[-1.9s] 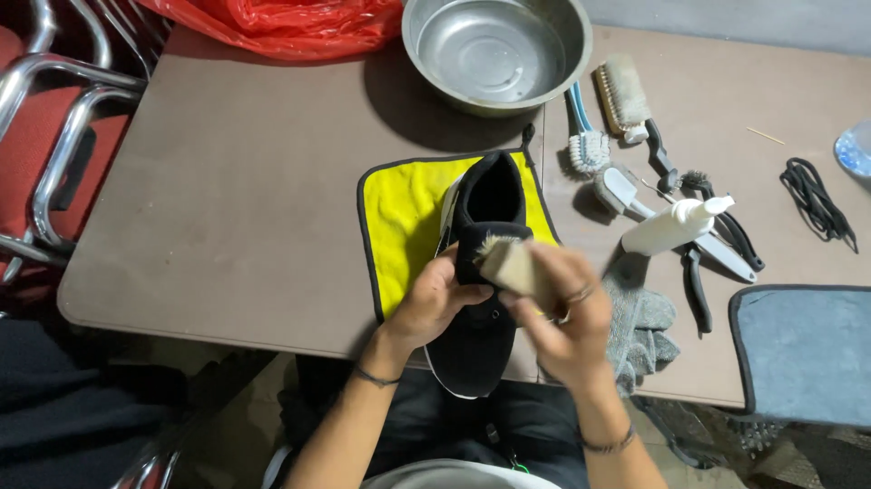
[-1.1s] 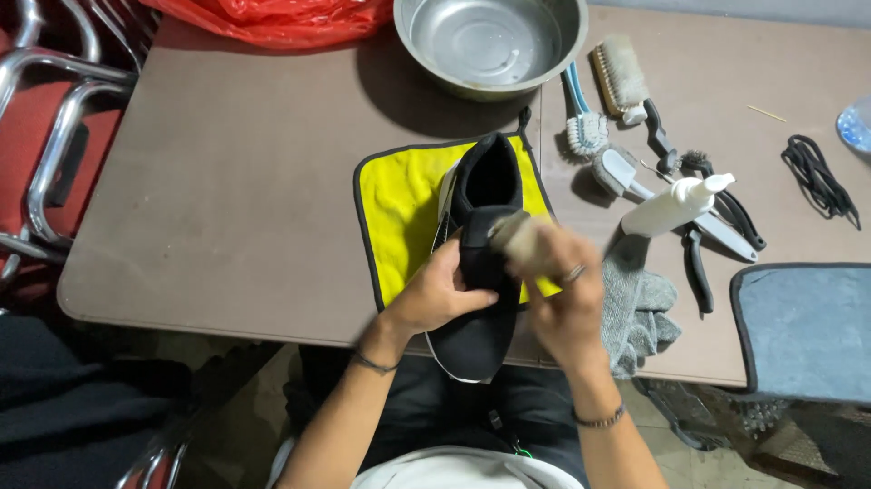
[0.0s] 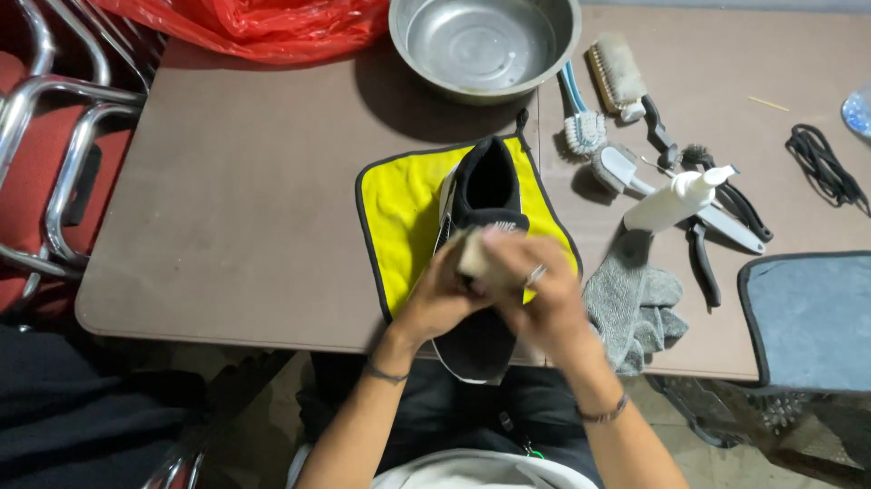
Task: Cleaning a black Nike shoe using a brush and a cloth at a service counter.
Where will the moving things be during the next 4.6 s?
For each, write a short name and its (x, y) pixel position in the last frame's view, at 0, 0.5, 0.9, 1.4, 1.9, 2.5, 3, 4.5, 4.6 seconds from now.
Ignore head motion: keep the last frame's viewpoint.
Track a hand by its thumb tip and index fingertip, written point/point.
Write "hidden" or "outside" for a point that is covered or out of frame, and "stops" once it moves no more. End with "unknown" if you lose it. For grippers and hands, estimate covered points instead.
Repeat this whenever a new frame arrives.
wooden block shoe brush: (486, 261) (494, 261) (511, 270) (522, 243) (547, 230) (532, 247) (554, 224) (506, 242) (538, 219)
left hand: (504, 292)/(491, 236) (514, 299)/(496, 252) (513, 294)/(497, 235) (509, 281)/(497, 240) (510, 279)/(500, 234) (514, 279)/(504, 236) (514, 280)/(504, 239) (504, 251)/(496, 233) (520, 268)/(498, 231)
right hand: (479, 277)/(480, 238) (493, 281)/(497, 242) (499, 292)/(511, 252) (517, 267)/(542, 226) (532, 247)/(569, 205) (511, 269)/(531, 229) (545, 240)/(572, 206) (494, 268)/(510, 212) (536, 244)/(555, 191)

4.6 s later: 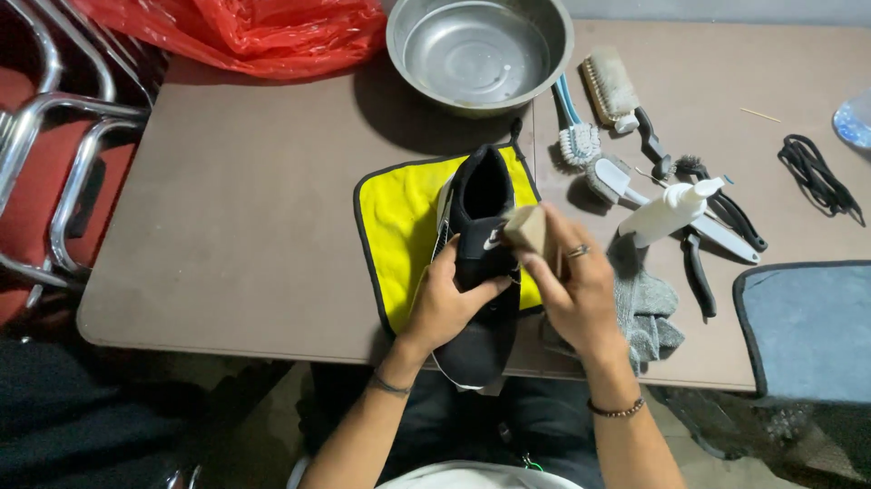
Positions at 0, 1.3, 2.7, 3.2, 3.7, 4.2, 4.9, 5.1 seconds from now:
wooden block shoe brush: (528, 232) (483, 258) (473, 266) (479, 250) (506, 221) (502, 219) (486, 235) (503, 209)
left hand: (511, 280)/(490, 244) (490, 273)/(480, 260) (480, 271)/(476, 265) (504, 268)/(484, 250) (493, 273)/(486, 259) (488, 274)/(485, 256) (493, 262)/(479, 263) (499, 271)/(487, 256)
right hand: (526, 257)/(544, 205) (477, 285)/(480, 229) (468, 290)/(467, 240) (483, 275)/(491, 227) (508, 243)/(525, 198) (506, 239)/(512, 203) (489, 259)/(488, 222) (504, 233)/(502, 201)

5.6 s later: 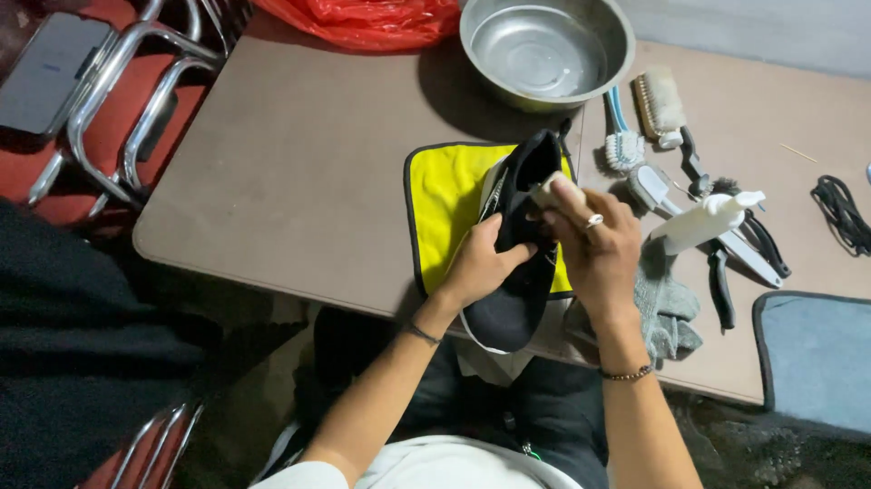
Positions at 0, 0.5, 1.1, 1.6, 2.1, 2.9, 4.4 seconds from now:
left hand: (534, 247)/(526, 235) (534, 243)/(520, 240) (531, 247)/(510, 246) (531, 244)/(508, 247) (532, 244)/(516, 242) (541, 243)/(529, 235) (543, 245)/(533, 233)
right hand: (552, 215)/(559, 184) (549, 215)/(552, 184) (556, 224)/(563, 189) (559, 223)/(569, 193) (552, 222)/(562, 194) (548, 218)/(559, 188) (556, 206)/(577, 170)

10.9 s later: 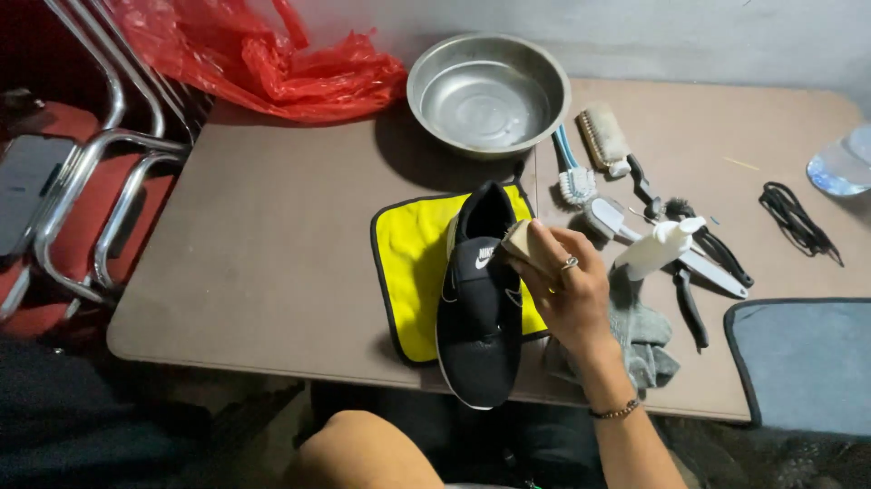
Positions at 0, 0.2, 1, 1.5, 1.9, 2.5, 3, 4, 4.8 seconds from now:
wooden block shoe brush: (524, 244) (512, 255) (527, 241) (495, 276) (526, 237) (526, 243) (528, 238) (476, 282) (493, 250)
right hand: (519, 265)/(529, 223) (506, 285)/(514, 238) (521, 273)/(544, 227) (497, 298)/(515, 249) (515, 270)/(528, 231) (517, 275)/(532, 241) (519, 272)/(530, 239) (492, 290)/(499, 252) (496, 271)/(498, 243)

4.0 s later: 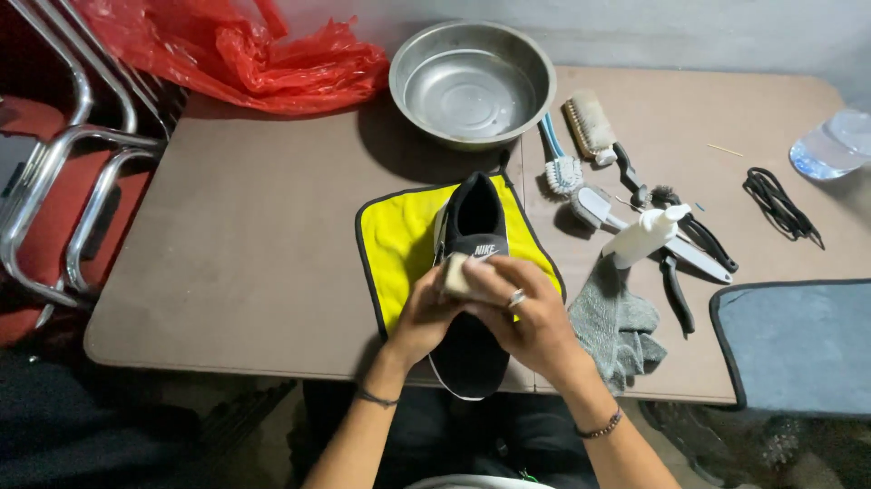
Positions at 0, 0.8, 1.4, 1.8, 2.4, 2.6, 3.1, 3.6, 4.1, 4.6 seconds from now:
wooden block shoe brush: (464, 277) (481, 244) (466, 267) (496, 231) (518, 234) (487, 266) (478, 262) (524, 272) (497, 278) (468, 323)
left hand: (471, 297)/(469, 275) (470, 291)/(472, 267) (470, 291)/(469, 275) (472, 292)/(474, 269) (475, 291)/(477, 274) (471, 296)/(472, 276) (475, 292)/(476, 276) (463, 265)/(473, 267) (462, 272)/(472, 266) (455, 252)/(471, 266)
right hand: (481, 284)/(487, 246) (485, 266)/(486, 237) (478, 277)/(479, 248) (496, 262)/(499, 234) (515, 263)/(520, 233) (487, 287)/(487, 258) (494, 278)/(498, 245) (526, 297)/(532, 256) (497, 308)/(493, 269) (489, 324)/(474, 290)

